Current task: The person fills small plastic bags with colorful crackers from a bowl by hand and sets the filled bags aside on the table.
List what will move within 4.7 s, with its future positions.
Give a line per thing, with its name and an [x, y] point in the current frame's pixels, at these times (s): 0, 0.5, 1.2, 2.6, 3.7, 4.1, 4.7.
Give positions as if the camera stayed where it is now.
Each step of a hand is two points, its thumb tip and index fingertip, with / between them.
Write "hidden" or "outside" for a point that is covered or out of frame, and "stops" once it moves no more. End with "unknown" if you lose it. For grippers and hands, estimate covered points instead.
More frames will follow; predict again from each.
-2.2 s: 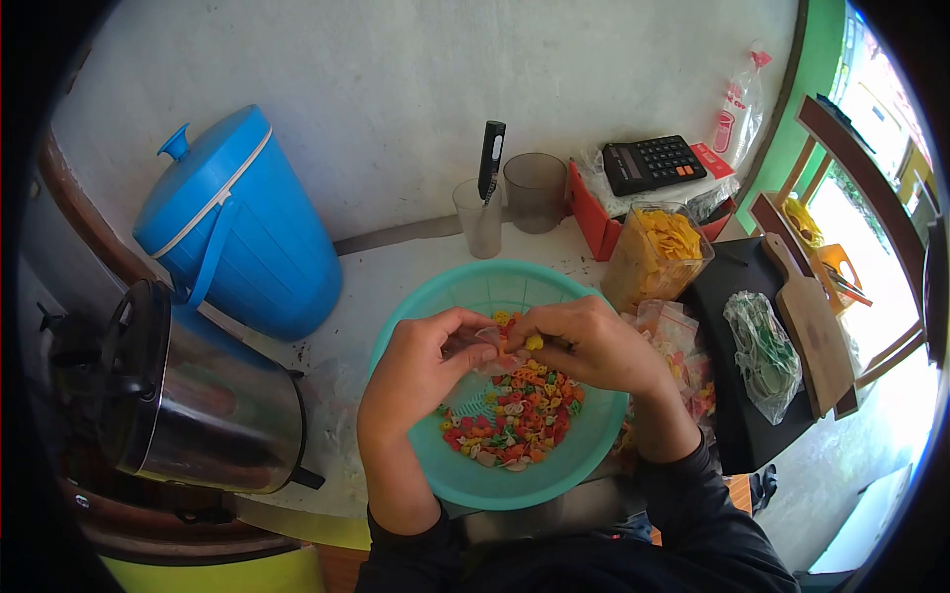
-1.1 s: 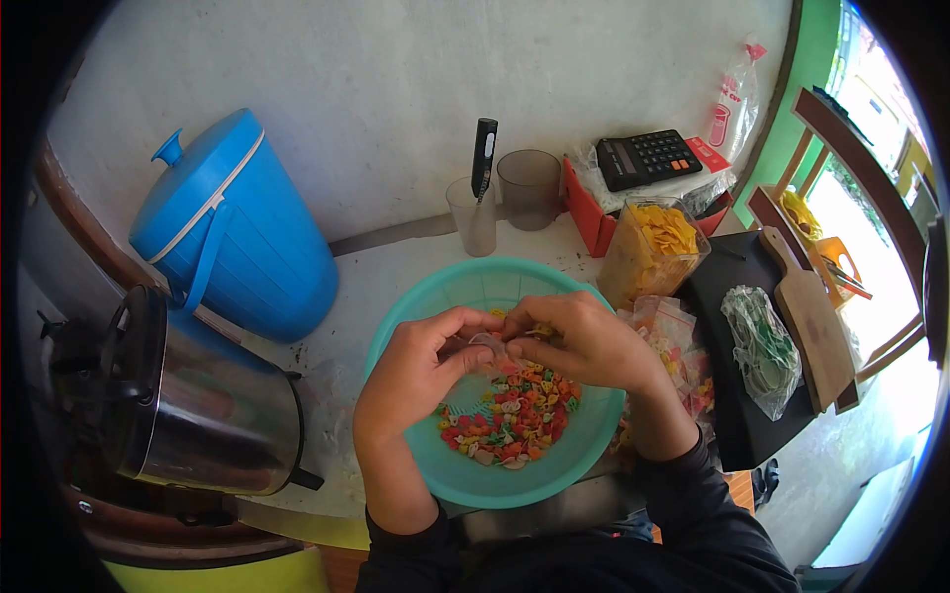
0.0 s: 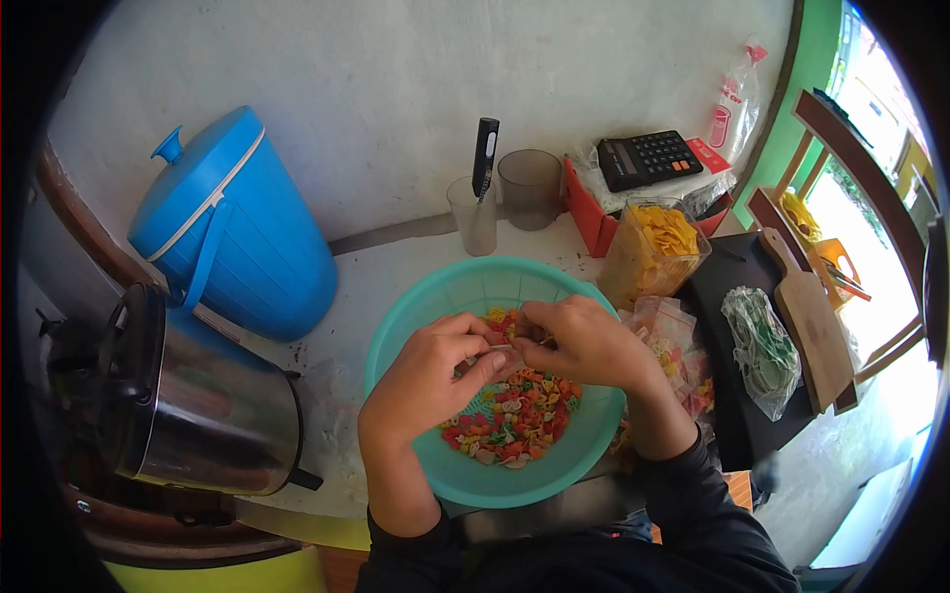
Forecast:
small clear plastic bag: [503, 362] [502, 364] [509, 373] [509, 367] [512, 373] [517, 341] [525, 354]
handful of colorful crackers: [543, 338] [529, 312] [534, 324] hidden hidden hidden hidden
left hand: [491, 362]/[492, 354] [485, 361]/[497, 344] [487, 351]/[499, 338] [490, 334]/[494, 327] [509, 338]/[498, 334] [507, 349]/[498, 341] [509, 359]/[508, 345]
right hand: [519, 349]/[528, 337] [520, 337]/[506, 306] [516, 344]/[512, 330] [502, 341]/[509, 326] [516, 351]/[521, 338] [540, 335]/[514, 313] [534, 327]/[526, 316]

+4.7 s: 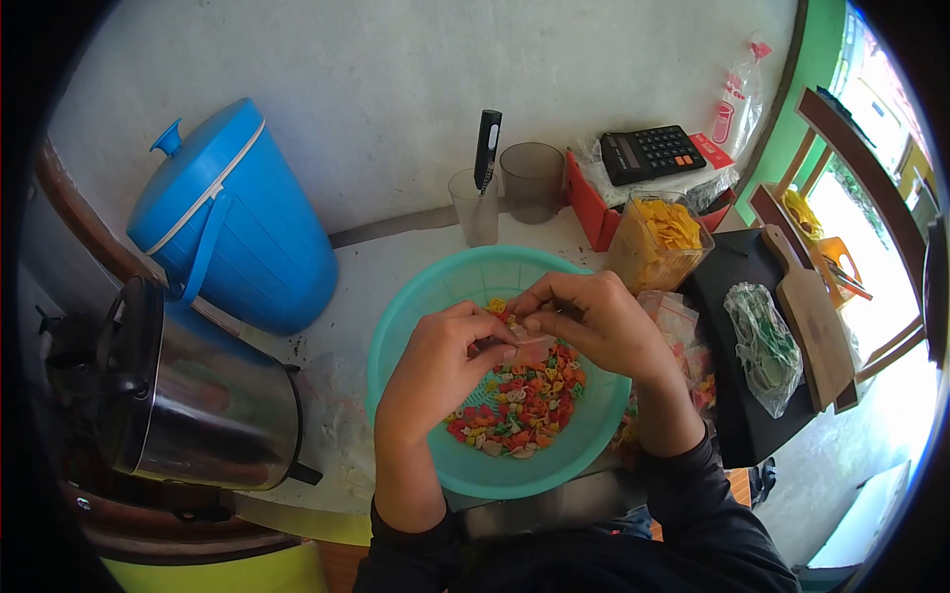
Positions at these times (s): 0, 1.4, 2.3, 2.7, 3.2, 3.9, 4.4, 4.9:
small clear plastic bag: [527, 347] [508, 329] [498, 326] [498, 328] [491, 321] [488, 324] [503, 346] [513, 322]
left hand: [511, 352]/[510, 338] [501, 327]/[479, 289] [491, 321]/[490, 302] [497, 324]/[484, 311] [491, 324]/[477, 306] [483, 323]/[471, 310] [510, 350]/[503, 329] [521, 338]/[508, 297]
right hand: [536, 320]/[529, 309] [527, 324]/[524, 295] [528, 311]/[524, 288] [542, 388]/[538, 381] [542, 387]/[538, 375] [531, 379]/[526, 366] [520, 338]/[522, 321] [535, 325]/[542, 309]

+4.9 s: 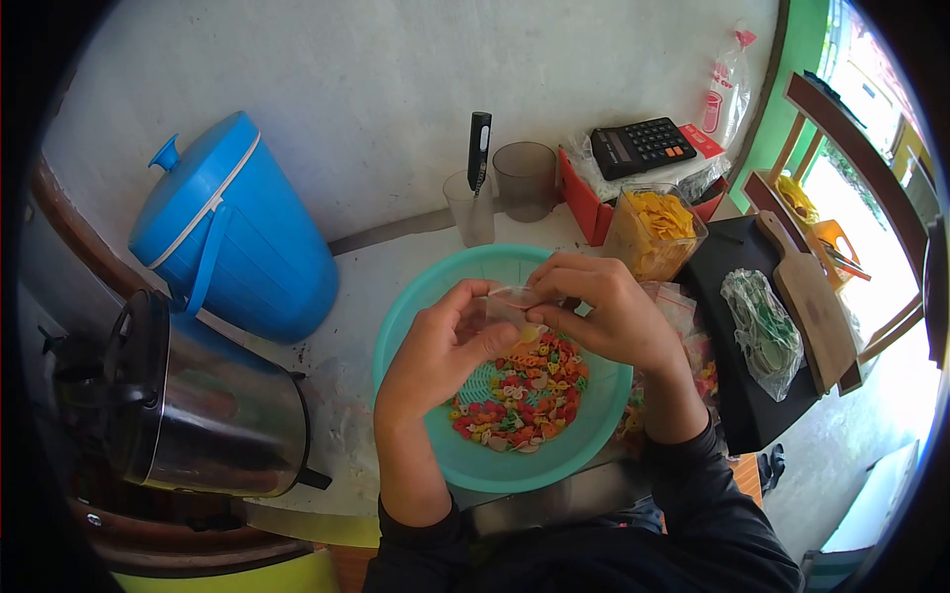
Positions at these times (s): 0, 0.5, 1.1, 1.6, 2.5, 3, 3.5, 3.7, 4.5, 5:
small clear plastic bag: [511, 317] [514, 336] [509, 345] [500, 349] [508, 335] [517, 336] [513, 343] [515, 340] [521, 360] [539, 366]
left hand: [520, 332]/[506, 293] [508, 330]/[501, 307] [503, 326]/[494, 314] [504, 340]/[492, 324] [505, 321]/[492, 312] [503, 318]/[492, 310] [497, 332]/[482, 328] [501, 331]/[482, 327] [507, 342]/[503, 333] [509, 356]/[500, 350]
right hand: [533, 319]/[538, 303] [532, 320]/[534, 306] [524, 323]/[517, 296] [519, 339]/[507, 313] [529, 318]/[523, 293] [526, 317]/[522, 297] [517, 325]/[512, 304] [520, 326]/[518, 300] [527, 353]/[538, 347] [547, 352]/[555, 344]

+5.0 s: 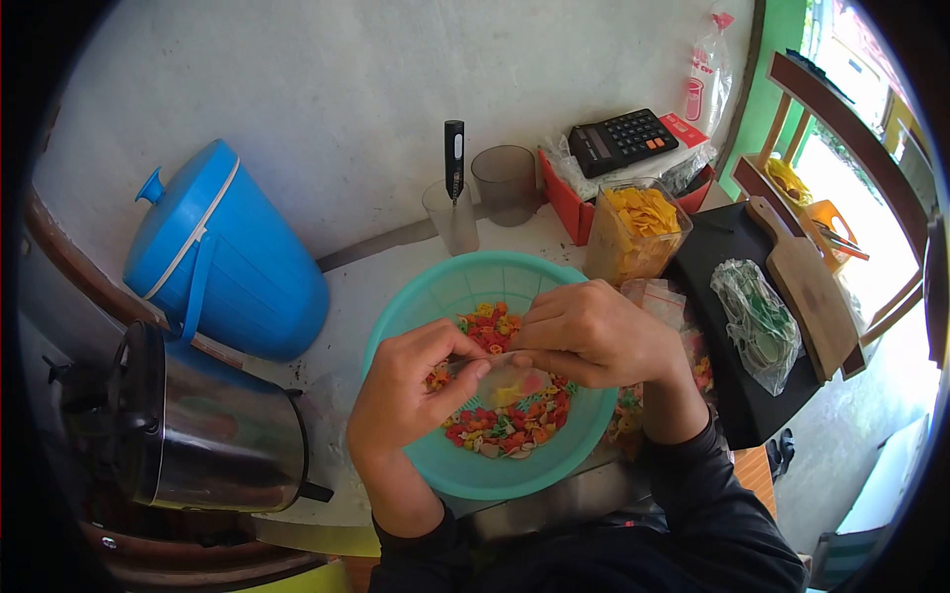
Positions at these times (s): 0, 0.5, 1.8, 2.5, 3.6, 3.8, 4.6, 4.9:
small clear plastic bag: [509, 380] [510, 378] [676, 398] [681, 349] stops
left hand: [482, 369]/[474, 364] [482, 373]/[474, 365] [667, 473]/[668, 463] [640, 490]/[645, 468] [581, 526]/[593, 502] [528, 526]/[534, 505] [380, 495]/[370, 480] [387, 494]/[372, 480]
right hand: [521, 363]/[530, 355] [534, 374]/[540, 363] [687, 421]/[694, 401] [692, 386]/[694, 368] [602, 453]/[605, 442] [565, 501]/[559, 496] [411, 491]/[384, 474] [409, 486]/[385, 465]

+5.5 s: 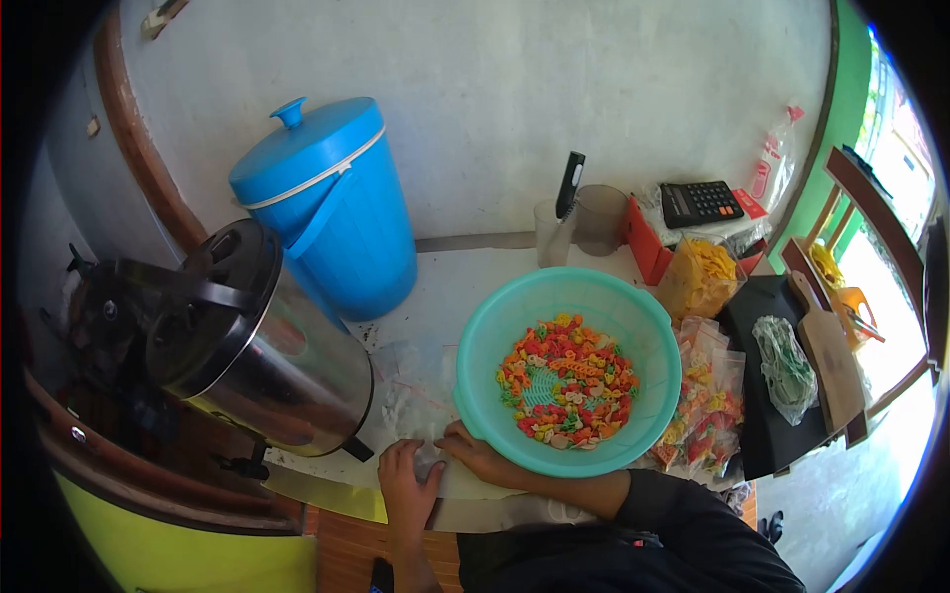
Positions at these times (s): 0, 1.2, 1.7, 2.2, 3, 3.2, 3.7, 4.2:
small clear plastic bag: [426, 454] [444, 465] [564, 339] [564, 312] [560, 332] [562, 328] [591, 339] [589, 338]
handful of colorful crackers: hidden hidden hidden hidden hidden [615, 353] [619, 324] [624, 332]
left hand: [438, 464]/[424, 449] [401, 487]/[413, 446] [554, 335]/[555, 329] [555, 317]/[564, 301] [564, 335]/[558, 312] [575, 335]/[568, 311] [595, 344]/[590, 322] [600, 348]/[592, 317]
right hand: [458, 454]/[437, 440] [495, 494]/[482, 481] [591, 375]/[584, 362] [599, 428]/[579, 408] [605, 383]/[600, 373] [618, 366]/[609, 355] [620, 332]/[617, 315] [623, 336]/[618, 323]

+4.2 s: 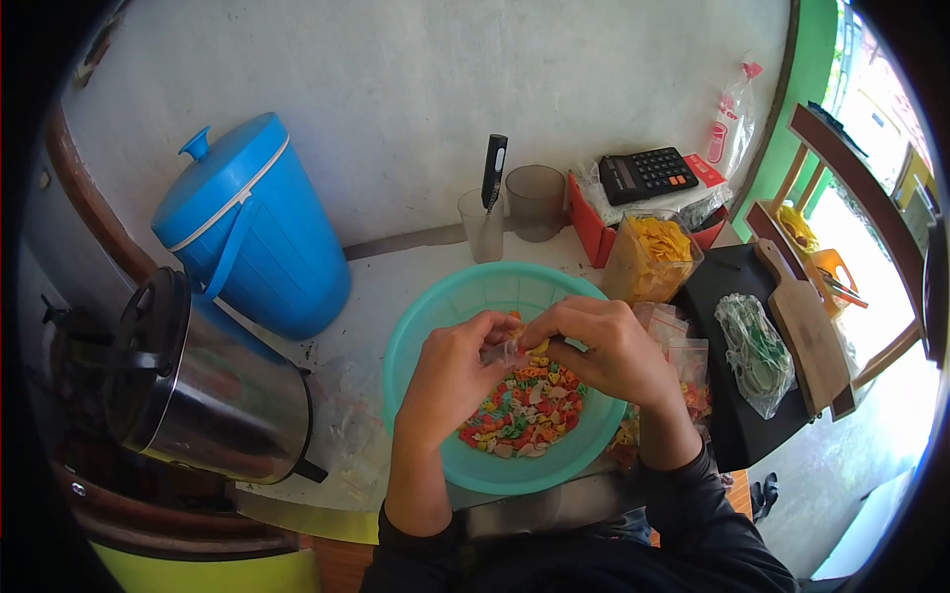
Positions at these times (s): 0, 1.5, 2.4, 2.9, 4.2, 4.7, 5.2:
small clear plastic bag: [505, 353] [508, 363] [527, 369] [517, 379] [514, 369] [475, 380] [467, 380]
left hand: [523, 360]/[511, 325] [519, 351]/[520, 310] [508, 358]/[504, 341] [504, 358]/[502, 345] [499, 361]/[490, 355] [463, 360]/[454, 356] [454, 358]/[447, 355]
right hand: [540, 351]/[531, 338] [538, 349]/[527, 330] [538, 348]/[530, 323] [530, 353]/[519, 344] [528, 351]/[532, 332] [502, 417]/[490, 407] [502, 422]/[491, 410]

